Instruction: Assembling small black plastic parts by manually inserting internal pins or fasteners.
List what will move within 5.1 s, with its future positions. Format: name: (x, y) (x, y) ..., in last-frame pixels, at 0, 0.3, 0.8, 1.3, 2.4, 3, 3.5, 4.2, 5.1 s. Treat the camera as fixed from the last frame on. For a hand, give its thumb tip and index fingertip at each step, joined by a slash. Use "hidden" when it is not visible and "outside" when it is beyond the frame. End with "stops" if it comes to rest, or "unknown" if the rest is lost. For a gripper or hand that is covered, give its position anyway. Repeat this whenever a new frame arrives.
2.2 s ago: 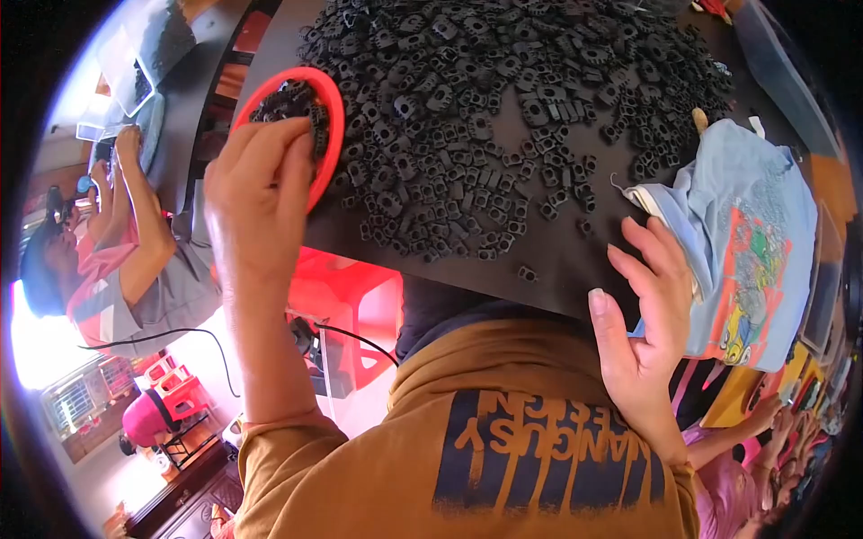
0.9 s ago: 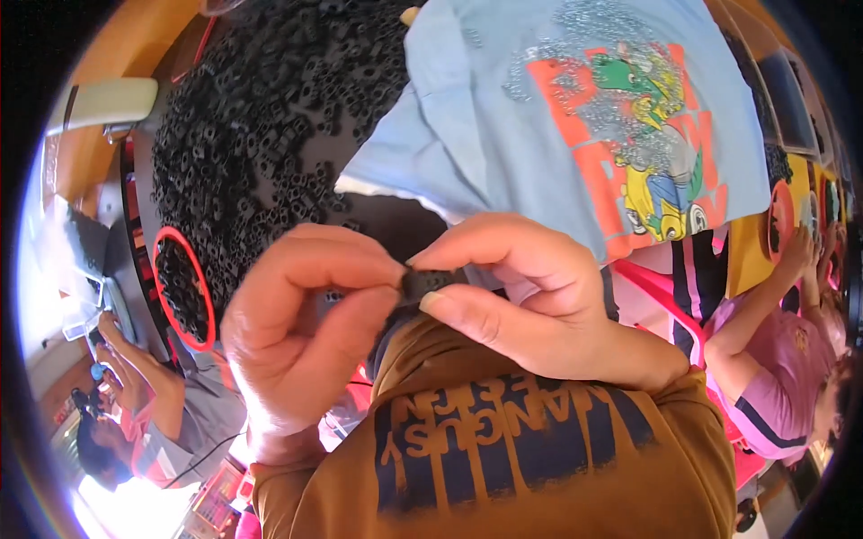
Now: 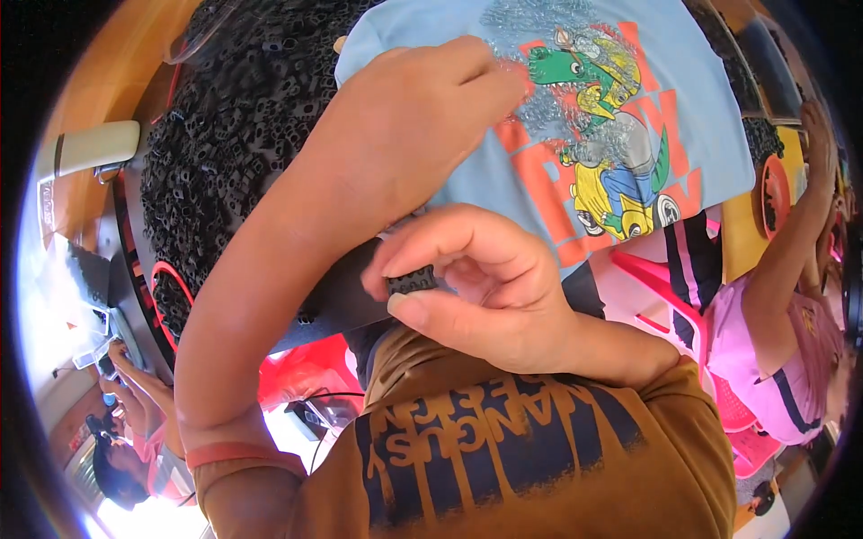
black plastic cord lock housing: (411, 282) (400, 295) (388, 300) (386, 279) (390, 257) (445, 238) hidden hidden (447, 202)
small metal spring: hidden hidden hidden hidden (366, 253) (413, 235) (463, 178) (465, 127) (446, 199)
left hand: (482, 121)/(505, 97) (479, 125)/(493, 97) (503, 110)/(515, 91) (496, 119)/(524, 102) (337, 264)/(352, 232) (372, 234)/(381, 213) (428, 198)/(432, 160) (417, 131)/(432, 114) (394, 201)/(421, 205)
right hand: (408, 328)/(384, 281) (393, 331)/(367, 290) (385, 339)/(350, 291) (395, 312)/(351, 264) (385, 295)/(367, 241) (414, 267)/(415, 228) (480, 196)/(473, 175) (486, 139)/(460, 115) (442, 244)/(410, 190)

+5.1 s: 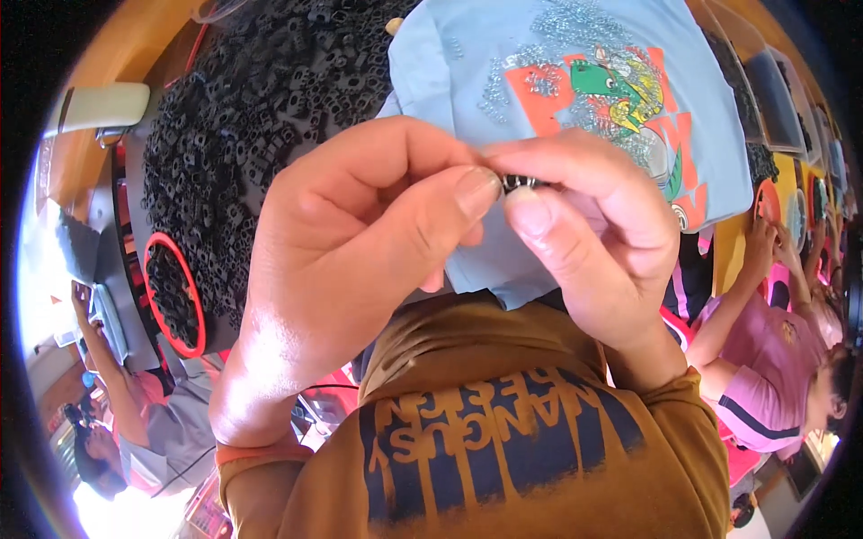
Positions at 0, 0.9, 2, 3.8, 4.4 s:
black plastic cord lock housing: (520, 183) (460, 272) (389, 278) stops
small metal spring: (515, 182) (451, 270) (384, 279) hidden hidden
left hand: (467, 176)/(480, 187) (395, 277)/(399, 263) (343, 251)/(331, 224) (351, 282)/(362, 258) (356, 297)/(363, 266)
right hand: (510, 222)/(486, 168) (456, 296)/(452, 262) (397, 299)/(375, 264) (399, 297)/(387, 270) (405, 301)/(392, 277)

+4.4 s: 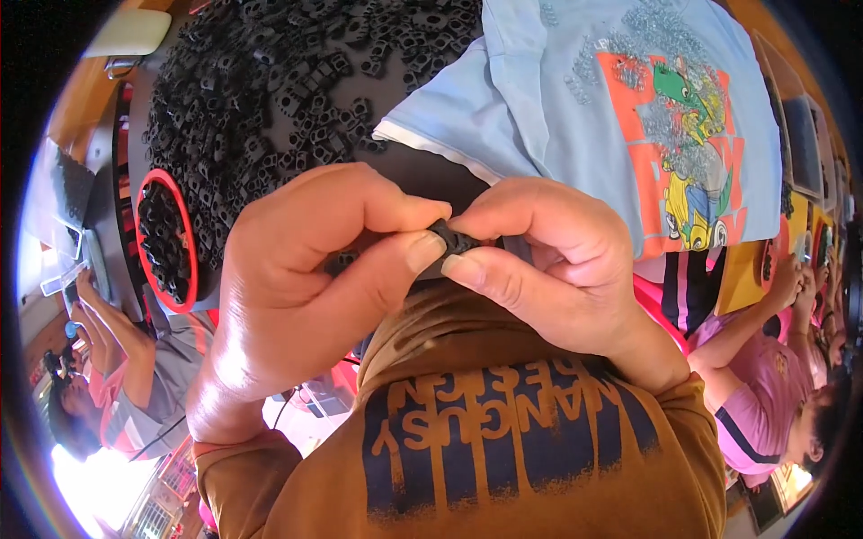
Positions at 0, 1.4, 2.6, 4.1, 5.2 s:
black plastic cord lock housing: (460, 243) (485, 217) (459, 232) hidden hidden
left hand: (412, 261)/(426, 223) (454, 229)/(456, 184) (461, 252)/(448, 159) (344, 271)/(342, 237) (183, 228)/(177, 222)
right hand: (464, 272)/(454, 242) (481, 253)/(468, 221) (482, 217)/(461, 233) (447, 253)/(438, 230) (463, 246)/(451, 226)

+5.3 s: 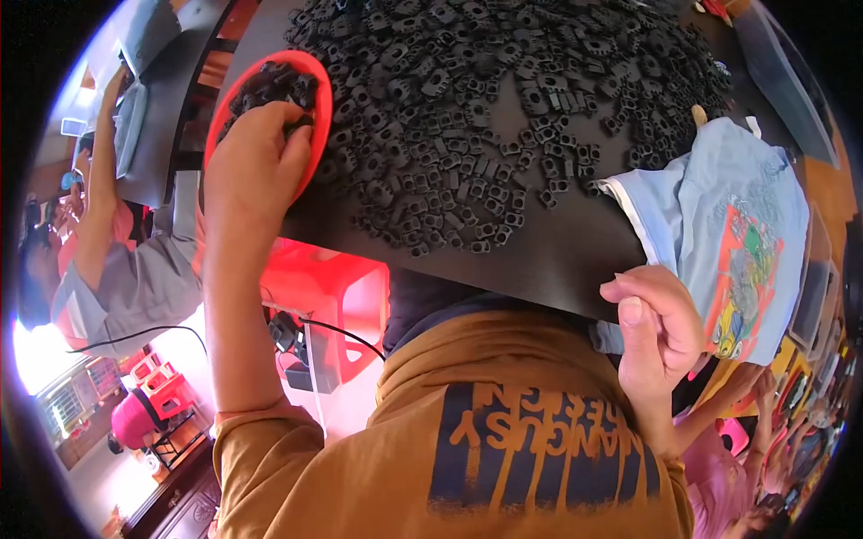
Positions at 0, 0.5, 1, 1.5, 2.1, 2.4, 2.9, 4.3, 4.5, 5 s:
black plastic cord lock housing: hidden (614, 290) (624, 324) (662, 300) (702, 271) (699, 275) (698, 281) (687, 274) (692, 277) (693, 270)
black plastic plunger insert: hidden hidden hidden hidden hidden hidden hidden hidden (646, 213) (665, 258)
left hand: (299, 128)/(288, 119) (594, 292)/(604, 272) (641, 227)/(628, 225) (684, 226)/(700, 225) (708, 249)/(695, 233) (705, 248)/(706, 239) (705, 261)/(701, 248) (661, 258)/(679, 207) (653, 238)/(659, 170) (658, 259)/(671, 169)
right hand: (619, 300)/(619, 282) (612, 325)/(628, 272) (612, 336)/(638, 311) (601, 358)/(610, 337) (719, 288)/(703, 259) (713, 289)/(702, 265) (712, 294)/(703, 270) (699, 295)/(683, 253) (702, 298)/(687, 262) (702, 292)/(692, 261)

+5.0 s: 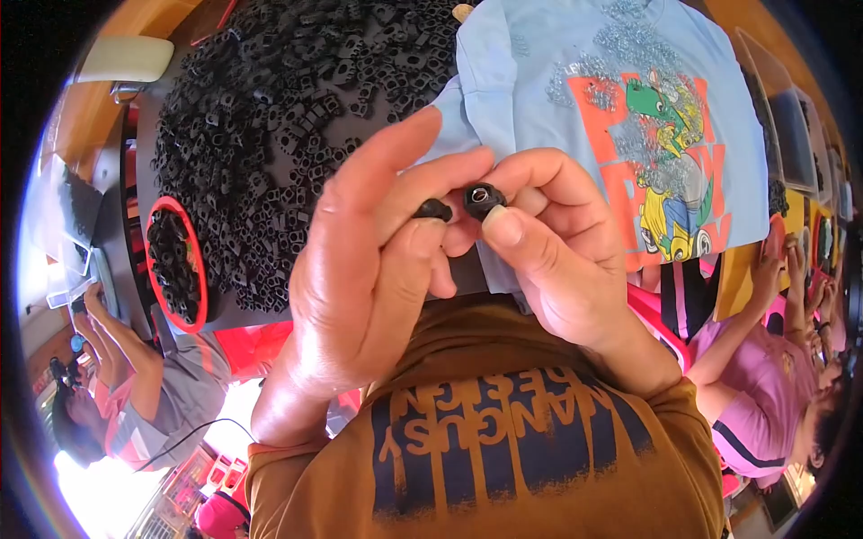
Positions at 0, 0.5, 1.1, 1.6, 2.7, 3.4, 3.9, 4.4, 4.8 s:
black plastic cord lock housing: (483, 201) (483, 209) (482, 217) (470, 230) (466, 214) (480, 197) hidden hidden hidden
small metal spring: (480, 195) (478, 205) (477, 214) hidden hidden hidden hidden hidden hidden
left hand: (413, 222)/(386, 116) (435, 222)/(437, 144) (424, 236)/(440, 202) (417, 249)/(428, 188) (414, 221)/(430, 190) (456, 213)/(460, 174) (318, 187)/(280, 123) outside (233, 53)/(222, 14)
right hand: (508, 221)/(484, 190) (504, 231)/(486, 191) (496, 239)/(479, 200) (486, 249)/(465, 215) (492, 235)/(473, 211) (516, 224)/(489, 201) (462, 271)/(440, 233) (443, 274)/(436, 248) (442, 284)/(432, 264)

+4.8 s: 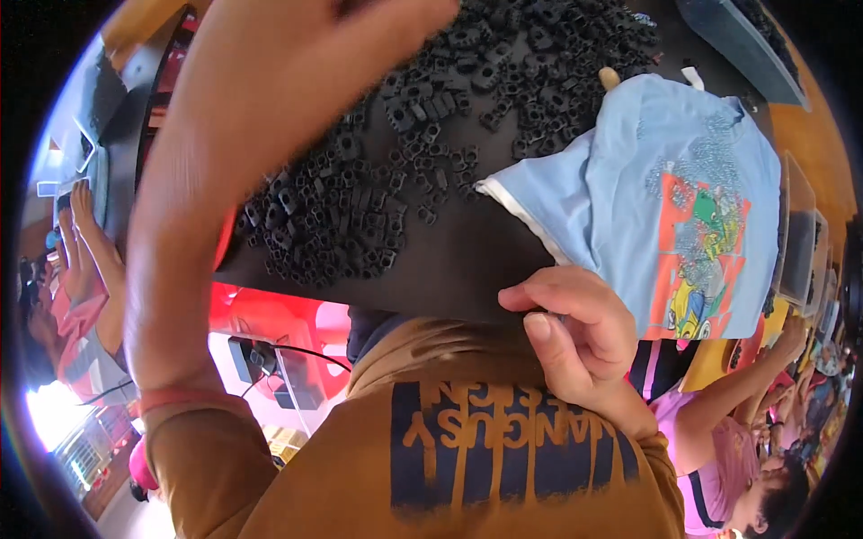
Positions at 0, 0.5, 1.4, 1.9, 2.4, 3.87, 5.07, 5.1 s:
left hand: (437, 1)/outside (392, 155)/(408, 135) (419, 119)/(417, 101) (434, 110)/(452, 106) (292, 37)/(309, 27) (540, 278)/(544, 265) (628, 130)/(622, 116) (617, 133)/(612, 122)
right hand: (522, 315)/(527, 297) (513, 309)/(520, 292) (508, 318)/(519, 300) (513, 318)/(520, 300) (515, 313)/(524, 297) (532, 311)/(562, 259) (538, 311)/(558, 273) (539, 311)/(557, 272)

